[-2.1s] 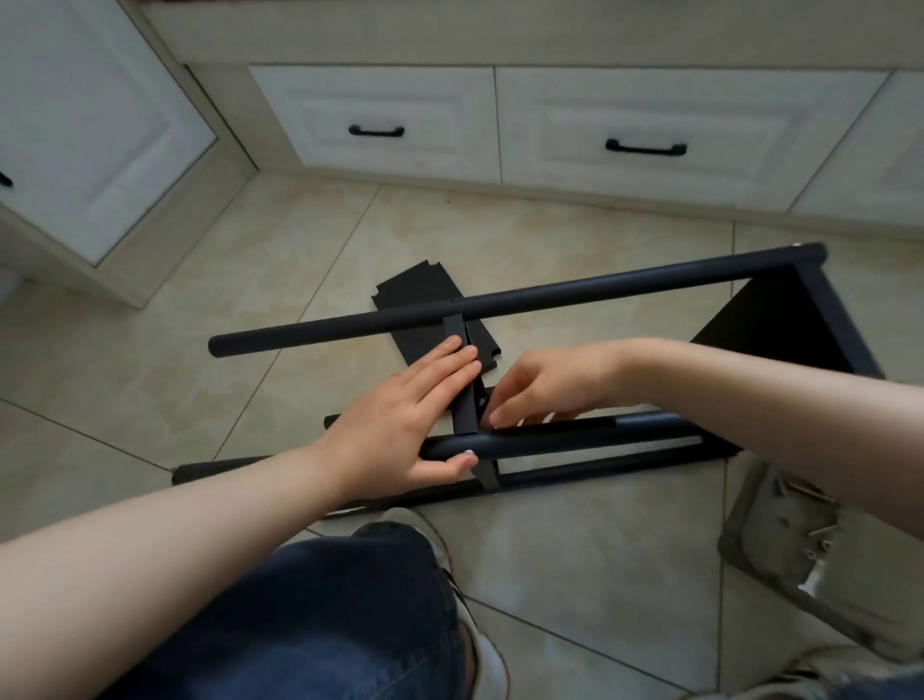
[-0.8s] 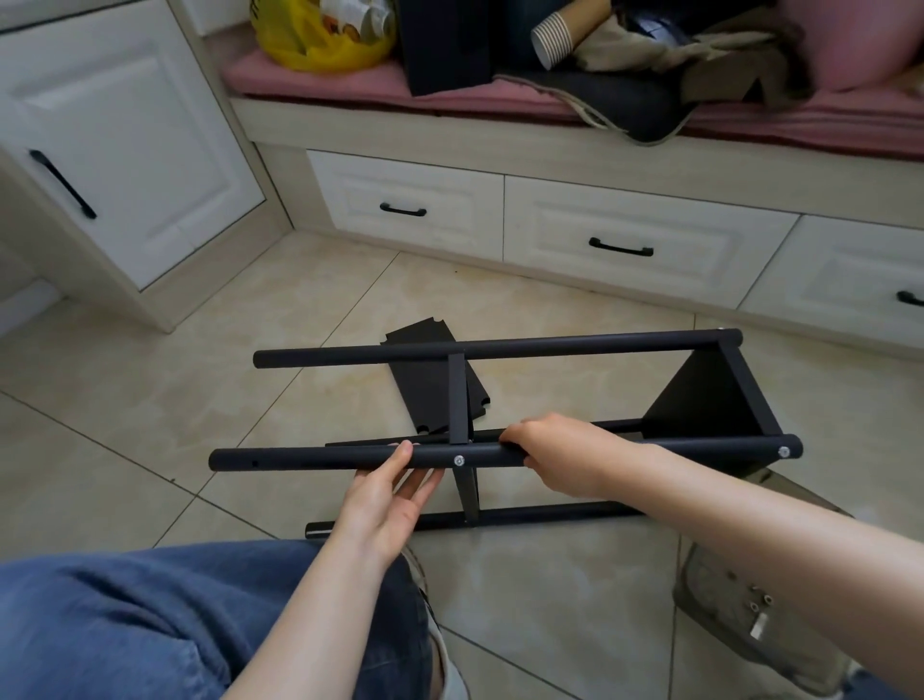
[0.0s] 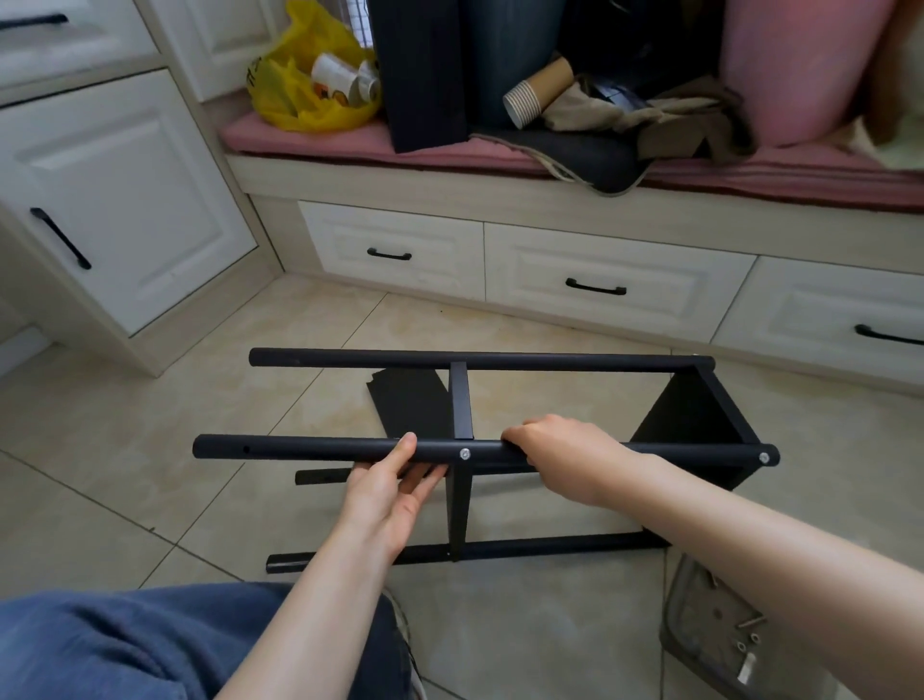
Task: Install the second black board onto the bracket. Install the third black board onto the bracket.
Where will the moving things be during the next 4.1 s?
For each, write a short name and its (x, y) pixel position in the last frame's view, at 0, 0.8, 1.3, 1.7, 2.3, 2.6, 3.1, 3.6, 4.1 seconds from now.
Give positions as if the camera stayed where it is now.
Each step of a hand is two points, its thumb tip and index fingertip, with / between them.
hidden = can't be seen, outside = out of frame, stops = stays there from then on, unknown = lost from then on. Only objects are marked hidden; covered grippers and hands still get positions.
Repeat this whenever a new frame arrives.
black metal shelf rack: (484, 440) (435, 361) (458, 352) (490, 346) (583, 330) (602, 335) (584, 355) (585, 368) (580, 363)
left hand: (417, 442)/(407, 439) (401, 296)/(384, 284) (431, 310)/(416, 299) (456, 327)/(448, 298) (527, 330)/(532, 296) (528, 331)/(537, 297) (498, 374)/(505, 339) (550, 444)/(545, 448) (632, 465)/(604, 392)
right hand: (536, 447)/(511, 445) (494, 380)/(477, 352) (535, 273)/(542, 251) (565, 291)/(563, 236) (661, 315)/(666, 281) (668, 356)/(688, 324) (641, 407)/(656, 363) (643, 410)/(645, 384) (651, 392)/(657, 363)

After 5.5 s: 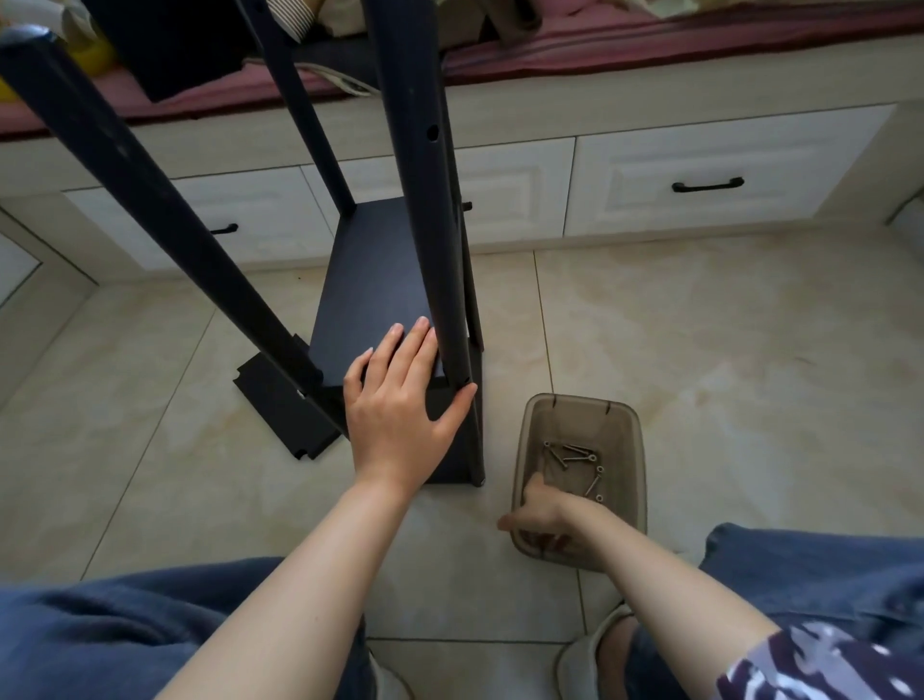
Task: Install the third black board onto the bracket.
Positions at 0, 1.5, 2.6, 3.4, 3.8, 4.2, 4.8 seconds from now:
translucent plastic hardware box: (580, 476) (547, 504) stops
left hand: (464, 375)/(426, 334) (462, 373)/(426, 345) (451, 373)/(430, 330) (422, 374)/(436, 381) (442, 366)/(447, 364) (442, 368)/(449, 365) (441, 366)/(454, 369)
right hand: (496, 521)/(541, 471) (533, 511)/(520, 487) (519, 426)/(517, 425) (485, 399)/(495, 397) (485, 407)/(487, 398) (479, 397)/(482, 393) (472, 390)/(475, 387)

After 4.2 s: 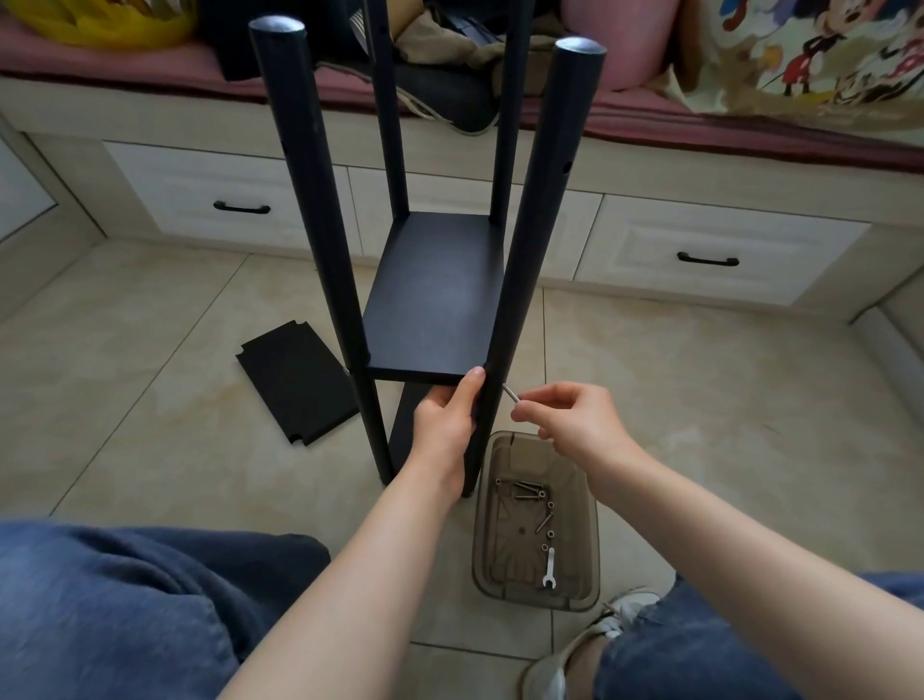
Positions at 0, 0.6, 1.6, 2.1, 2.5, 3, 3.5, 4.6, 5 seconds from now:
left hand: (479, 370)/(481, 370) (479, 368)/(489, 373) (478, 367)/(487, 369) (479, 369)/(488, 371) (479, 369)/(489, 371) (480, 368)/(487, 371) (481, 364)/(490, 368) (475, 374)/(466, 389) (503, 397)/(477, 356)
right hand: (513, 400)/(515, 397) (506, 393)/(508, 392) (500, 388)/(506, 387) (502, 393)/(505, 392) (506, 395)/(508, 389) (508, 388)/(506, 390) (505, 392)/(507, 391) (504, 382)/(509, 377) (504, 377)/(501, 369)

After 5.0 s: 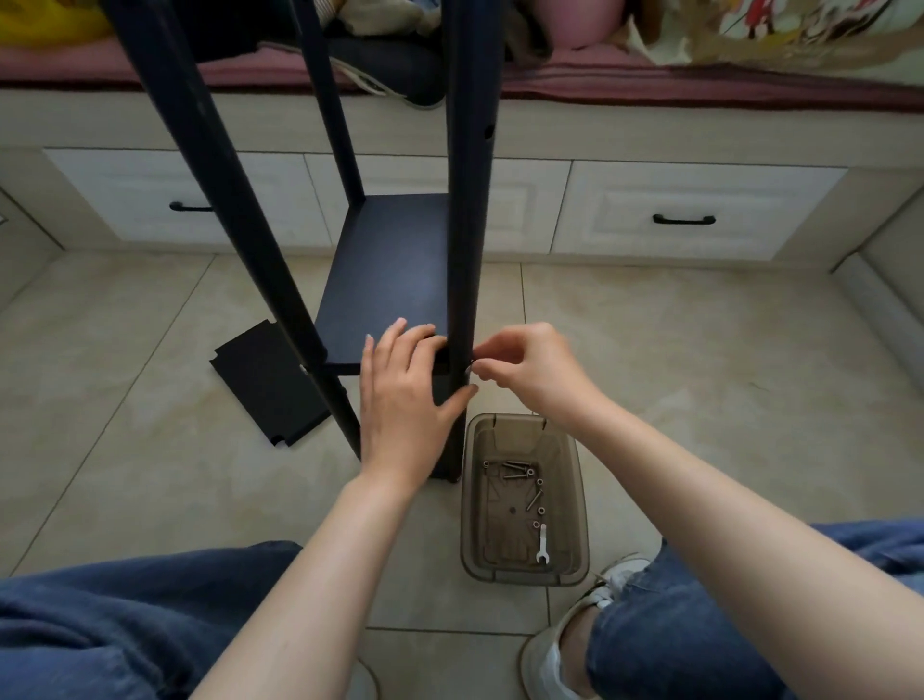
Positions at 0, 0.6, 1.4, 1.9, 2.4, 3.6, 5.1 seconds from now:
black metal shelf rack: (387, 286) (391, 287) (410, 289) (409, 288) (408, 290) (335, 271) (232, 379)
silver screw: (471, 368) (470, 369) (467, 372) (465, 373) (467, 372) hidden (231, 463)
small metal nut: hidden hidden hidden hidden (513, 433) hidden (253, 405)
left hand: (471, 382)/(441, 342) (468, 367)/(446, 335) (460, 366)/(444, 344) (459, 367)/(445, 343) (467, 368)/(450, 348) (389, 351)/(382, 272) (236, 454)/(215, 426)
right hand: (470, 362)/(467, 353) (532, 474)/(531, 479) (485, 472)/(484, 463) (494, 471)/(491, 469) (518, 433)/(513, 426) (394, 333)/(386, 348) (250, 410)/(253, 404)

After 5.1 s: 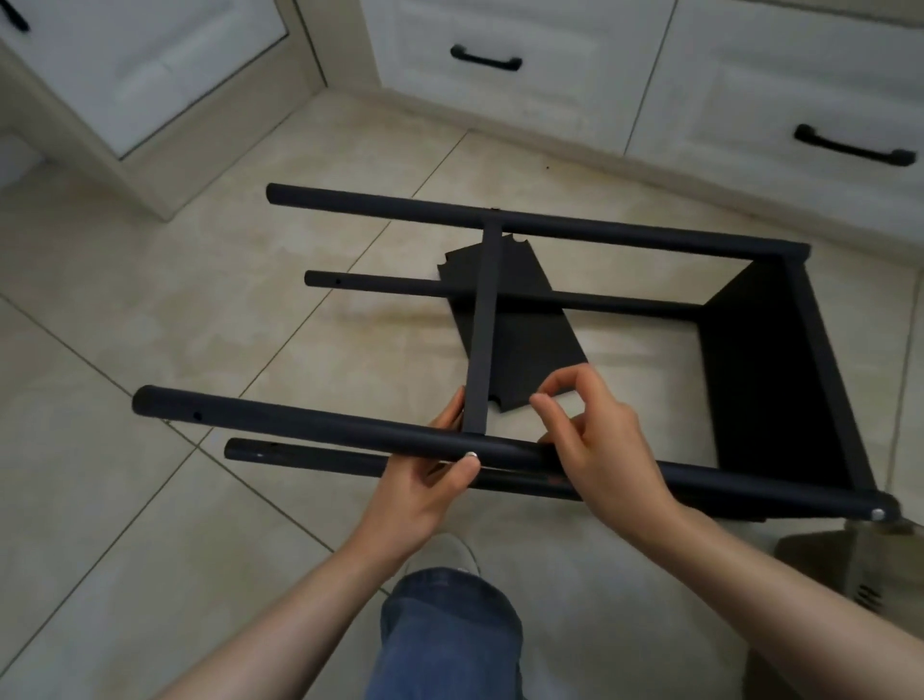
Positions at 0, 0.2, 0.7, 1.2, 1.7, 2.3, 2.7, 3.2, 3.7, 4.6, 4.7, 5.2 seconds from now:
black metal shelf rack: (513, 339) (509, 344) (509, 350) (514, 348) (512, 344) (497, 351) stops
silver screw: (472, 456) (474, 464) (482, 469) (486, 466) (484, 480) (486, 492) stops
small metal nut: (536, 395) (532, 403) (541, 406) (542, 410) (541, 420) (507, 423) hidden hidden hidden hidden hidden hidden
left hand: (486, 451)/(461, 389) (487, 460)/(466, 402) (487, 474)/(484, 440) (484, 470)/(452, 472) (491, 481)/(509, 402) (494, 489)/(506, 408) stops
right hand: (529, 401)/(538, 395) (528, 414)/(537, 410) (534, 416)/(544, 410) (535, 417)/(546, 414) (538, 424)/(547, 428) (506, 424)/(502, 424) (486, 445)/(484, 453) (481, 453)/(482, 461) (483, 455)/(481, 466) (484, 460)/(494, 467) stops

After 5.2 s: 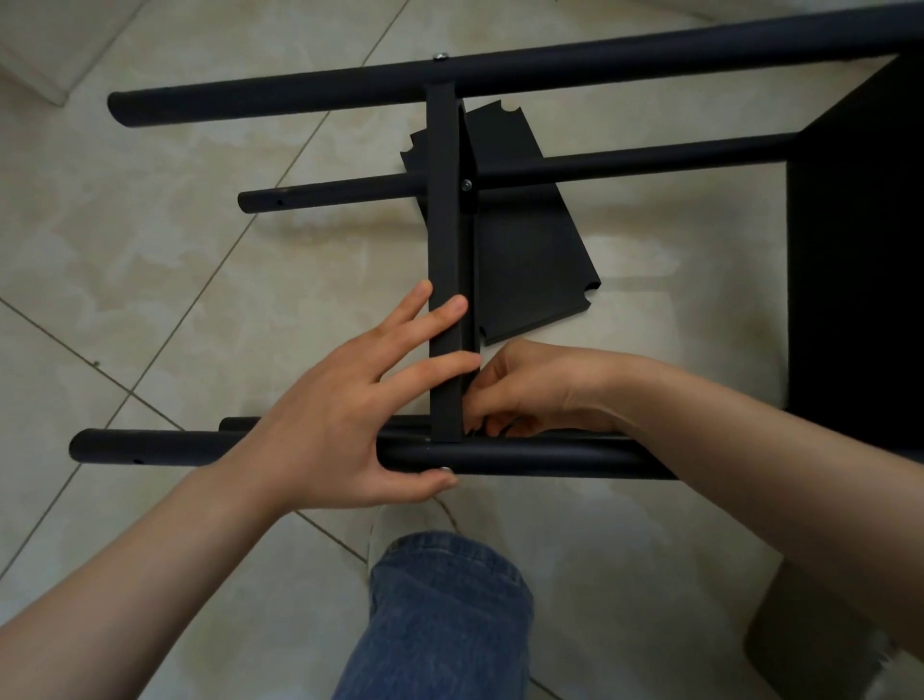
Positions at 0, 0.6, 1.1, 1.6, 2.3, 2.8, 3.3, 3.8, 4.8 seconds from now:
right hand: (449, 424)/(460, 432) (449, 426)/(455, 430) (457, 425)/(446, 429) (447, 427)/(455, 435) (452, 427)/(463, 435) (450, 424)/(460, 435) (449, 415)/(458, 433) (455, 402)/(460, 424) (455, 423)/(453, 435)

